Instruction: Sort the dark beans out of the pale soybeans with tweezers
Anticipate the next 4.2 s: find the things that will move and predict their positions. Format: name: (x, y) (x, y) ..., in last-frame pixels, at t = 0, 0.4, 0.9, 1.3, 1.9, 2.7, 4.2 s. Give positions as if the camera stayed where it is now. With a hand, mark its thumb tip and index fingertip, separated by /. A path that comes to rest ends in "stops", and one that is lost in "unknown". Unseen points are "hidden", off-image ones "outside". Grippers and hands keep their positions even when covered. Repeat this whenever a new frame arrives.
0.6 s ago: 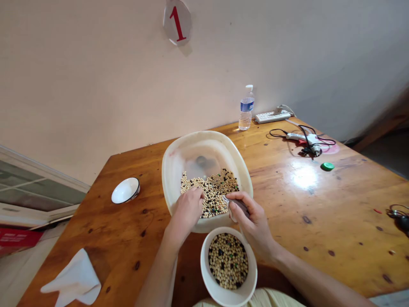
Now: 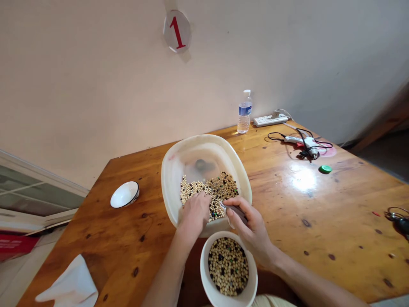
left hand: (205, 203)/(209, 207) (220, 202)/(219, 205) (221, 231)/(222, 242) (200, 203)/(206, 209) (206, 200)/(210, 202) (203, 199)/(207, 204) (204, 209)/(208, 214)

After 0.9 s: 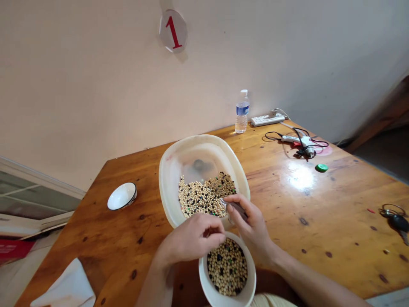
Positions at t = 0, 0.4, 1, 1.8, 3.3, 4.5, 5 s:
left hand: (220, 231)/(220, 241) (198, 203)/(204, 209) (204, 200)/(209, 202) (201, 199)/(205, 203) (202, 209)/(207, 214) (220, 200)/(217, 202) (211, 204)/(216, 207)

